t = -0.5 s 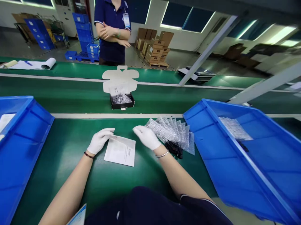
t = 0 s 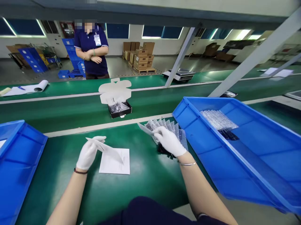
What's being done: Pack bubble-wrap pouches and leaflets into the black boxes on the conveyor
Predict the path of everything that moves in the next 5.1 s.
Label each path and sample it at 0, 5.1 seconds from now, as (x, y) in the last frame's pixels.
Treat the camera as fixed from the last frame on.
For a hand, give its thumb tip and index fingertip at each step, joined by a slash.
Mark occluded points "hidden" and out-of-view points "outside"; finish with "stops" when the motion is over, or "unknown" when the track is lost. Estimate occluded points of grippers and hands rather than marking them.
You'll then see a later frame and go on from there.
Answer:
white paper leaflet: (107, 151) (89, 148)
left hand: (99, 142)/(104, 142) (82, 136)/(90, 134)

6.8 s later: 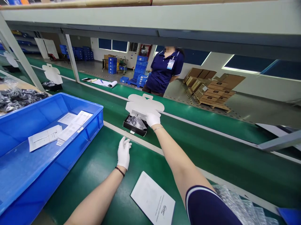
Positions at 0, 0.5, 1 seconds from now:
white paper leaflet: (140, 115) (151, 120) (151, 120)
white paper leaflet: (153, 199) (151, 201) (167, 196)
left hand: (128, 142)/(125, 138) (136, 147)/(136, 144) (152, 177)/(155, 171)
right hand: (148, 117)/(147, 116) (155, 194)/(154, 178) (164, 181)/(162, 186)

